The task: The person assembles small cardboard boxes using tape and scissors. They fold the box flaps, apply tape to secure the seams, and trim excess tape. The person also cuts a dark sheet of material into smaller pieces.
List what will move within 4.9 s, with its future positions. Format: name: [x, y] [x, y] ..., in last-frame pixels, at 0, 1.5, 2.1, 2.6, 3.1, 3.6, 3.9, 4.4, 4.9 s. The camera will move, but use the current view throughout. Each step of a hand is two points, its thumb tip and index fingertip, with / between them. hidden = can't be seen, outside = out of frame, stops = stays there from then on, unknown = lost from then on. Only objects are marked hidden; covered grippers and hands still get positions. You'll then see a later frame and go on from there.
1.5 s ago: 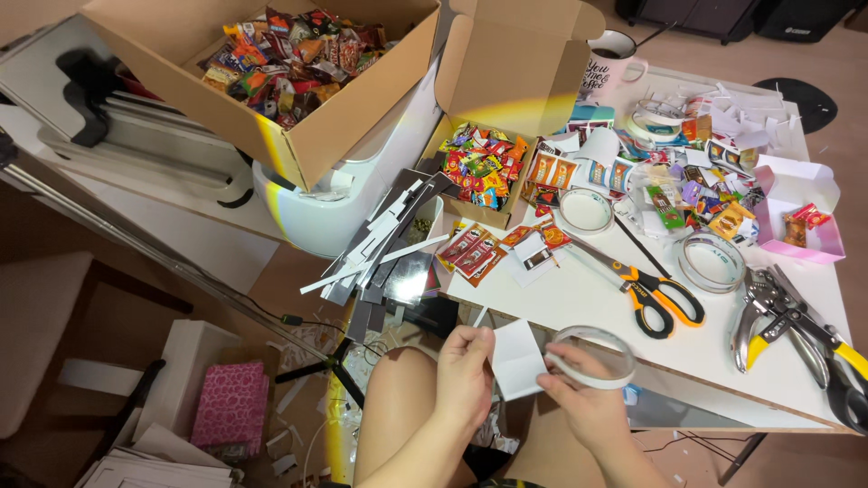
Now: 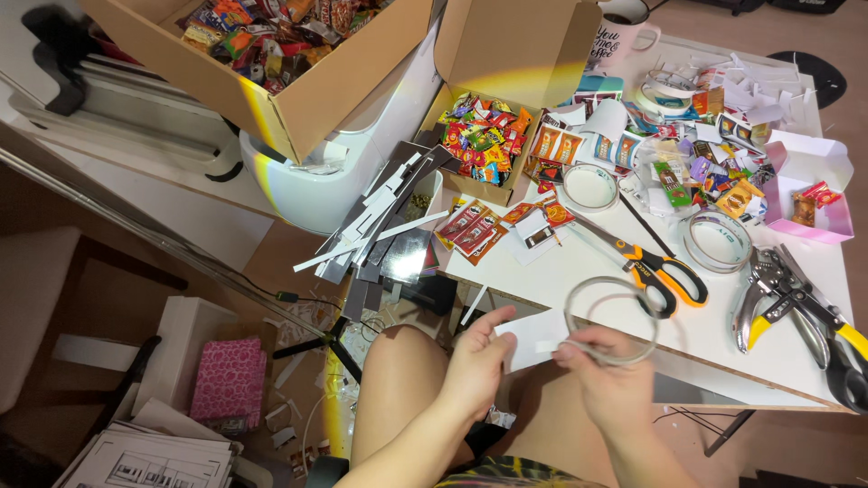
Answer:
folded paper packet, white with green-yellow print: [532, 339] [534, 359] [547, 359] [548, 361] [553, 369] [541, 366] [543, 374] [547, 384] [552, 391]
thin roll of white tape: [610, 321] [617, 320] [647, 327] [646, 326] [637, 346] [617, 332] [615, 334] [628, 343] [649, 353]
left hand: [511, 336]/[514, 308] [516, 349]/[518, 342] [519, 353]/[520, 348] [521, 357]/[522, 350] [550, 359]/[537, 361] [544, 384]/[535, 347] [538, 359]/[548, 352] [545, 344]/[543, 351] [557, 344]/[554, 353]
right hand: [564, 348]/[573, 338] [578, 345]/[577, 328] [579, 337]/[597, 311] [576, 337]/[598, 313] [565, 357]/[584, 341] [563, 364]/[573, 349] [564, 367]/[568, 347] [564, 355]/[579, 348] [581, 355]/[599, 351]

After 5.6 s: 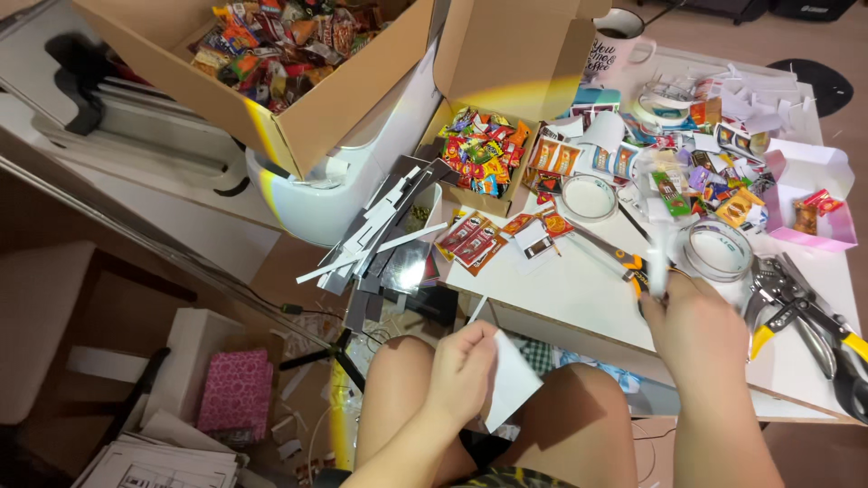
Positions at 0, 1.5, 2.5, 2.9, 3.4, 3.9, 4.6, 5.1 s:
folded paper packet, white with green-yellow print: [507, 380] [528, 367] [542, 379] [536, 400] [464, 379] [435, 369] [501, 350] [479, 324]
thin roll of white tape: [656, 264] [631, 255] stops
short narrow white strip: [477, 310] [477, 310] [477, 310] [477, 310] [477, 310] [475, 330] [517, 352] [533, 348]
left hand: [487, 342]/[497, 357] [499, 364]/[501, 368] [536, 377]/[531, 375] [512, 382]/[515, 381] [434, 374]/[439, 362] [416, 371]/[411, 361] [478, 373]/[477, 372] [488, 374]/[485, 367]
right hand: [646, 300]/[668, 303] [562, 362]/[562, 334] [543, 385]/[543, 368] [540, 370]/[536, 369] [502, 321]/[494, 326] [481, 326]/[482, 328] [513, 362]/[522, 344] [518, 359]/[534, 343]

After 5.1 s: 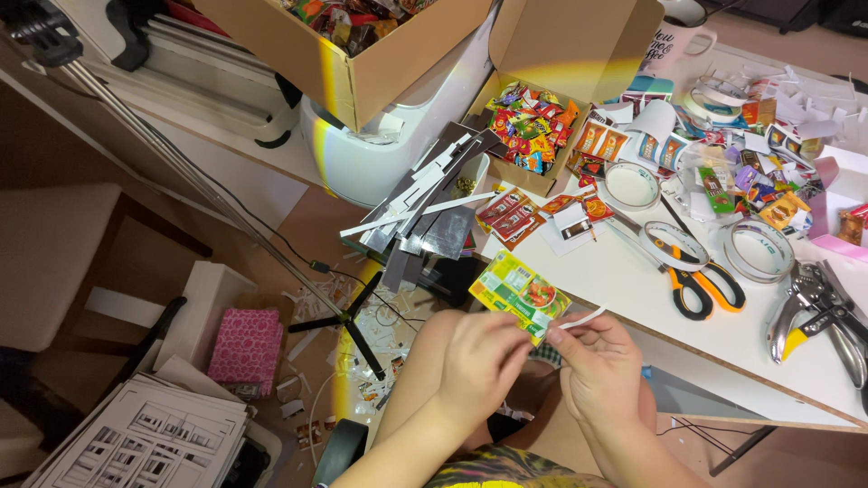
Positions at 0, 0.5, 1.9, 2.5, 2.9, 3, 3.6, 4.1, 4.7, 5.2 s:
folded paper packet, white with green-yellow print: [519, 296] [516, 291] [516, 308] [517, 309] [511, 303] [511, 303] [521, 311] [522, 310] [518, 312] [520, 352]
short narrow white strip: [578, 321] [572, 326] [569, 332] [569, 334] [558, 340] [558, 341] [565, 344] [564, 344] [561, 340] [556, 328]
left hand: [527, 343]/[525, 337] [528, 333]/[535, 339] [534, 347]/[539, 354] [539, 358]/[543, 340] [526, 355]/[534, 341] [525, 356]/[533, 341] [533, 366]/[552, 346] [534, 366]/[553, 344] [534, 351]/[512, 309] [530, 354]/[552, 367]
right hand: [553, 334]/[571, 320] [557, 336]/[572, 324] [546, 345]/[558, 335] [559, 338]/[561, 333] [561, 344]/[568, 339] [565, 346]/[568, 342] [568, 344]/[575, 339] [564, 341]/[575, 341] [568, 336]/[598, 319] [589, 365]/[578, 370]

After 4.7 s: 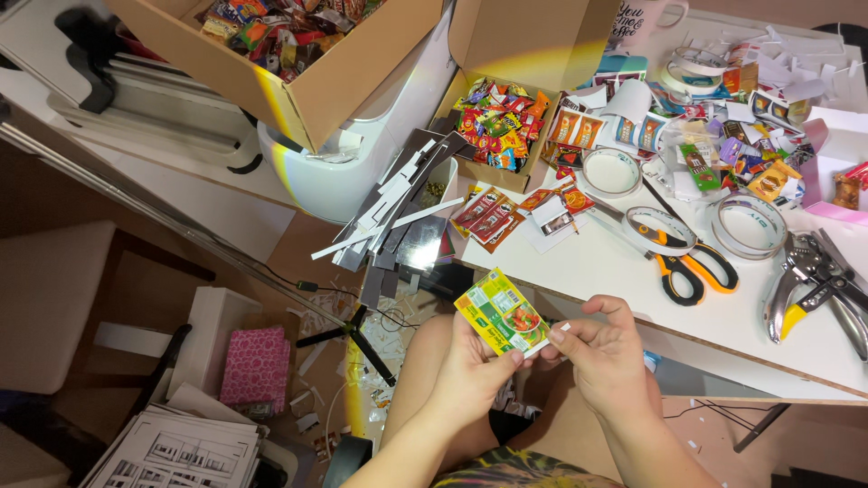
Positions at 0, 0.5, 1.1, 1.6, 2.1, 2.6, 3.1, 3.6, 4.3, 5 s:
folded paper packet, white with green-yellow print: [503, 314] [508, 356] [540, 360] [530, 352] [530, 350] [512, 307] [514, 314] [521, 316] [477, 349] [491, 319]
thin roll of white tape: [659, 230] [659, 230] [661, 224] [599, 241] stops
orange and black scissors: [671, 251] [671, 251] [671, 251] [671, 251] [655, 251] [572, 346] [569, 347] [573, 345] [562, 366] [582, 332]
short narrow white strip: [547, 340] [540, 329] [532, 316] [532, 311] [526, 301] hidden hidden hidden hidden hidden
left hand: [521, 353]/[496, 312] [521, 356]/[545, 366] [522, 324]/[525, 317] [520, 315]/[511, 298] [517, 305]/[507, 307] [485, 273]/[480, 277] [489, 279]/[484, 280] [493, 281]/[489, 281] [505, 294]/[501, 296] [476, 270]/[480, 277]
right hand: [556, 334]/[585, 314] [574, 365]/[564, 371] [656, 257]/[657, 246] [602, 277]/[598, 255] [667, 286]/[675, 245] [584, 376]/[558, 338] [579, 379]/[557, 339] [573, 374]/[555, 335] [602, 389]/[557, 385] [603, 363]/[575, 347]

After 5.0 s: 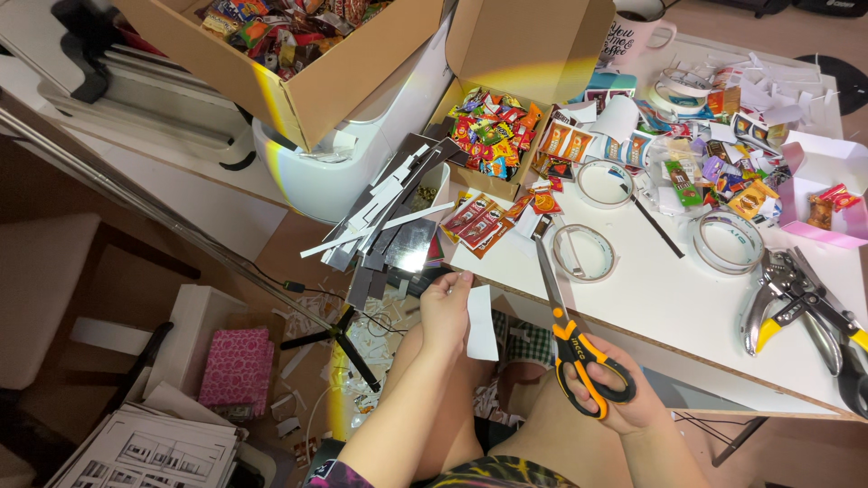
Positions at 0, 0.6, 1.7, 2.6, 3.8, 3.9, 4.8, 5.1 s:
folded paper packet, white with green-yellow print: [480, 323] [479, 324] [482, 313] [480, 316] [457, 341] [468, 334] [477, 323] [502, 340]
orange and black scissors: [568, 335] [548, 337] [547, 324] [546, 316] [562, 332] [579, 316] [600, 307] [644, 285]
left hand: [467, 273]/[471, 280] [463, 271]/[472, 279] [459, 264]/[465, 286] [457, 266]/[464, 273] [449, 288]/[455, 282] [459, 279]/[464, 278] [469, 263]/[473, 286] [481, 297]/[489, 301]
right hand: [588, 367]/[561, 351] [574, 370]/[558, 332] [573, 358]/[560, 319] [571, 350]/[557, 310] [588, 364]/[564, 330] [605, 355]/[584, 316] [618, 342]/[599, 312] [656, 314]/[651, 286]

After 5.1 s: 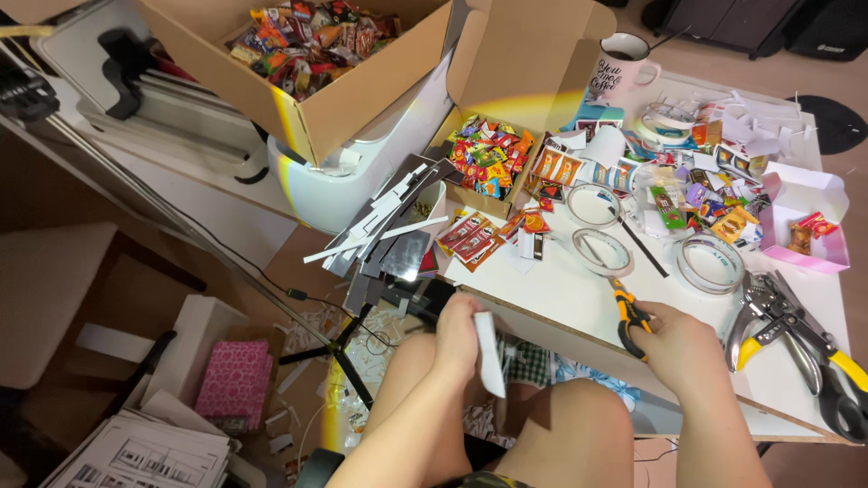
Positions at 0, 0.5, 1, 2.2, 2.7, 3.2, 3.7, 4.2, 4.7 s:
folded paper packet, white with green-yellow print: [488, 352] [564, 312] [554, 299] [549, 294] [562, 306] [553, 297] [573, 298] stops
orange and black scissors: [625, 304] [644, 292] [656, 298] stops
small glossy dark sheet: [403, 255] [403, 255] [403, 255] [403, 255] [403, 255] [403, 255] [403, 255] [426, 265] [427, 264]
left hand: [470, 311]/[478, 315] [556, 279]/[555, 278] [548, 287]/[545, 282] [535, 309]/[544, 286] [543, 315]/[552, 294] [532, 326]/[542, 301] [472, 338]/[474, 317] [410, 260]/[407, 233] [410, 248]/[409, 229]
right hand: [636, 331]/[633, 305] [650, 321]/[651, 294] [552, 312]/[560, 282] [558, 302]/[550, 275] [564, 309]/[566, 276] [557, 316]/[563, 284] [569, 308]/[565, 298] [437, 272]/[436, 263] [443, 266]/[436, 257]

